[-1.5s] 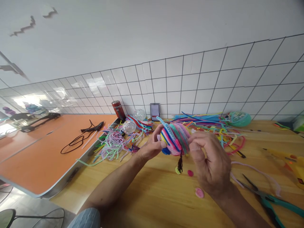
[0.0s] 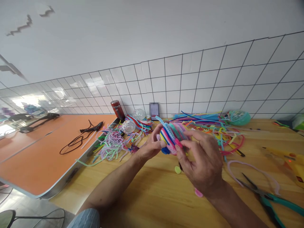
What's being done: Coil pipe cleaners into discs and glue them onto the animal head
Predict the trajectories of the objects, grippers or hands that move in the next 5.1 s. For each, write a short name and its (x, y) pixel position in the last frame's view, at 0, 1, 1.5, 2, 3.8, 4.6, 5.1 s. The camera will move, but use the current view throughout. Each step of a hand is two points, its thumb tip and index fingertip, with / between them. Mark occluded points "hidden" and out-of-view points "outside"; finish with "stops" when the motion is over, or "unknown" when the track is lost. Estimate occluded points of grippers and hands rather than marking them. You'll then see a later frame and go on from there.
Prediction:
hot pink pipe cleaner disc: (178, 143) (178, 143) (178, 143) (179, 144) hidden (188, 138) (178, 139)
right hand: (179, 143)/(181, 145) (176, 145)/(180, 143) (177, 144)/(182, 144) (178, 144)/(181, 144) (194, 131)/(199, 133) (188, 144)/(190, 141) (185, 150)/(184, 147)

